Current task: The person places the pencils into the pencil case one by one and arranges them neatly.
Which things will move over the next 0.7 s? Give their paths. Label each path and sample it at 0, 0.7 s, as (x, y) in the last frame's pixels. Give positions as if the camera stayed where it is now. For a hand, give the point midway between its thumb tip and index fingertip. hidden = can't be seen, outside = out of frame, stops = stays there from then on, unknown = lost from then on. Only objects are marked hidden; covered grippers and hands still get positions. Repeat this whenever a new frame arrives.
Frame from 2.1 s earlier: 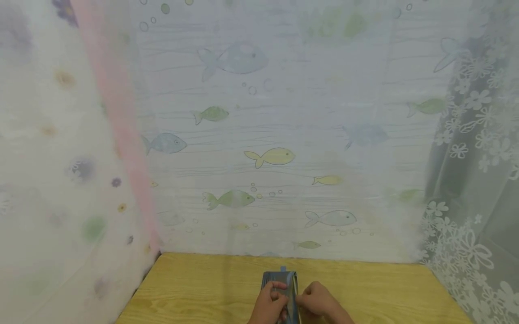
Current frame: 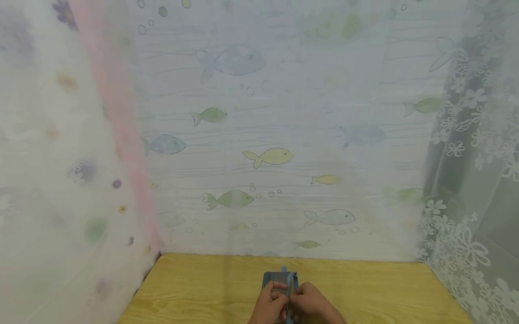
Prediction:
right hand: (290, 306) (302, 297)

